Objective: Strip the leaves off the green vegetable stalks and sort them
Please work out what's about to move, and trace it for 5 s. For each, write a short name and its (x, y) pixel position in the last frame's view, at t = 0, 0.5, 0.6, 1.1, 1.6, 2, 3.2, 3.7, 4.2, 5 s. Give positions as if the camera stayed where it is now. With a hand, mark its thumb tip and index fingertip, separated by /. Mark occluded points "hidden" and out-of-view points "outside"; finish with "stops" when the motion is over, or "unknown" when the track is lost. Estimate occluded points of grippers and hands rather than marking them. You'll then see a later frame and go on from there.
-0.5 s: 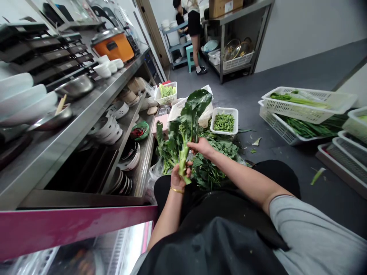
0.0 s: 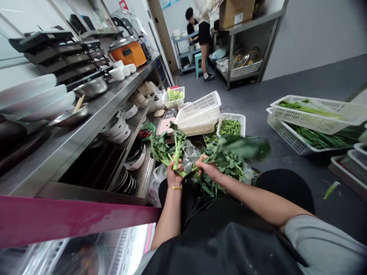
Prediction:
thick green vegetable stalk: (177, 151) (185, 155) (188, 154) (183, 156) (187, 154) (190, 157) (188, 158) (180, 157) (186, 156) (185, 160)
leafy green vegetable stalk: (161, 150) (171, 150) (172, 151) (167, 149) (172, 149) (176, 146) (174, 149) (162, 151) (166, 150) (171, 150)
large dark green leaves: (236, 150) (190, 126) (205, 120) (218, 138) (213, 128) (192, 129) hidden hidden hidden hidden
left hand: (177, 159)/(178, 156) (185, 163)/(182, 156) (187, 165)/(184, 157) (180, 163)/(182, 158) (188, 163)/(186, 157) (192, 165)/(187, 158) (187, 169)/(185, 162) (178, 165)/(181, 164) unknown
right hand: (195, 157)/(198, 161) (188, 151)/(191, 157) (189, 145)/(194, 152) (195, 153)/(193, 157) (191, 154)/(192, 157) (193, 146)/(195, 148) (210, 152)/(213, 149) (200, 168)/(200, 166) (188, 171)/(190, 171) (194, 170)/(191, 171)

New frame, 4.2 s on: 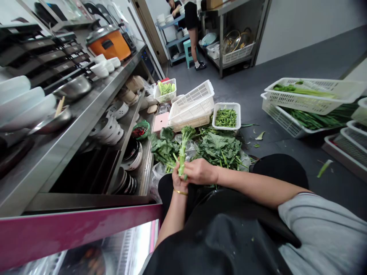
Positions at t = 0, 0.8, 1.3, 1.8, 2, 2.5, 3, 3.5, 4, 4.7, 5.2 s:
thick green vegetable stalk: (182, 154) (182, 157) (187, 160) (189, 161) (192, 164) (181, 160) (181, 161) (188, 161) (197, 162) (189, 162) (178, 161)
leafy green vegetable stalk: (161, 149) (167, 148) (171, 147) (173, 148) (174, 154) (168, 152) (165, 146) (164, 147) (178, 139) (172, 148) (157, 149)
right hand: (185, 169)/(187, 168) (192, 167)/(189, 168) (186, 149)/(185, 148) (188, 146)/(192, 151) (193, 154)/(194, 155) (196, 148)/(194, 149) (197, 175)/(194, 175) (199, 144)/(201, 146) (192, 142)/(195, 140) (187, 141)/(194, 143) (187, 166)/(189, 164)

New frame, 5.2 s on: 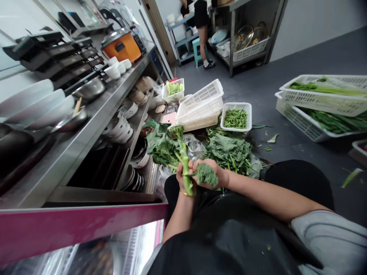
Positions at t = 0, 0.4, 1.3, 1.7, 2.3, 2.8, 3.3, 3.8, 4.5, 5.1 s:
thick green vegetable stalk: (185, 162) (195, 161) (191, 154) (195, 149) (201, 153) (305, 154) hidden hidden hidden hidden
leafy green vegetable stalk: (164, 149) (167, 146) (181, 141) (185, 138) (186, 142) (230, 142) (252, 145) (204, 150) (195, 151) (195, 156)
left hand: (183, 164)/(189, 163) (197, 169)/(191, 157) (187, 154)/(193, 150) (191, 150)/(200, 151) (200, 151)/(200, 149) (237, 158)/(231, 157) (252, 164)/(248, 165) (201, 148)/(203, 155) (201, 153)/(199, 155) (198, 153)/(202, 158)
right hand: (194, 167)/(196, 166) (193, 140)/(200, 150) (226, 115)/(230, 113) (198, 130)/(201, 134) (220, 126)/(227, 128) (298, 158)/(298, 157) outside (208, 160)/(212, 162) unknown

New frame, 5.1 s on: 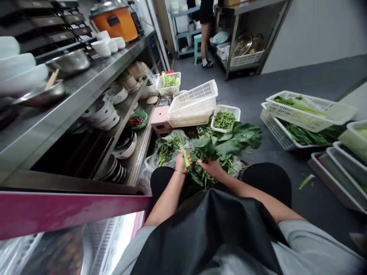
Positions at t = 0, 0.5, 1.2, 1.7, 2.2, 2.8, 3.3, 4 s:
leafy green vegetable stalk: (183, 151) (193, 153) (192, 152) (184, 156) (189, 158) (190, 160) (191, 159) (194, 158)
left hand: (187, 149)/(190, 154) (191, 151)/(191, 156) (189, 152)/(197, 158) (181, 153)/(188, 158) (188, 152)/(190, 156) (188, 153)/(193, 157) (190, 152)/(190, 155) (193, 154)/(195, 154)
right hand: (200, 157)/(201, 161) (193, 153)/(198, 157) (199, 147)/(201, 152) (202, 155)/(210, 159) (190, 164)/(195, 165) (197, 165)/(202, 161) (197, 159)/(199, 160) (197, 153)/(201, 155)

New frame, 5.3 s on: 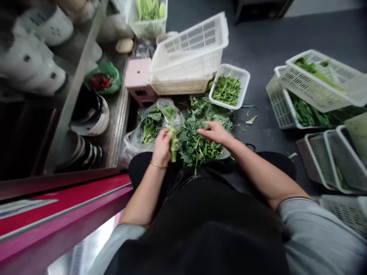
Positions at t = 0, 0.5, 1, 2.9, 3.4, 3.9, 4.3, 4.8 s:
leafy green vegetable stalk: (173, 136) (151, 115) (151, 113) hidden hidden hidden hidden hidden
bunch of leafy green stalks: hidden hidden hidden (154, 123) (156, 121) (150, 122) (112, 96) (202, 126)
left hand: (175, 131)/(173, 130) (151, 115)/(154, 115) (152, 113)/(155, 112) (151, 131)/(149, 131) (157, 131)/(150, 130) (150, 128)/(149, 130) (116, 106)/(124, 106) (187, 124)/(201, 124)
right hand: (196, 133)/(201, 134) (188, 161)/(187, 162) (188, 166)/(188, 166) unknown

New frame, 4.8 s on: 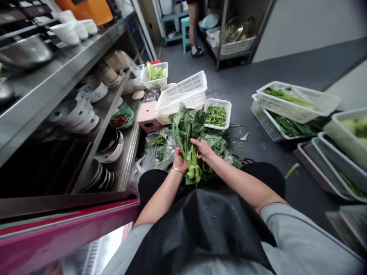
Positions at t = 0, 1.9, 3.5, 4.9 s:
bunch of leafy green stalks: (190, 144) (164, 153) (164, 154) (176, 159)
left hand: (179, 143)/(190, 143) (175, 155)/(174, 155) unknown
right hand: (189, 139)/(188, 141) (184, 160)/(189, 161) (184, 165)/(188, 163) (189, 156)/(190, 159)

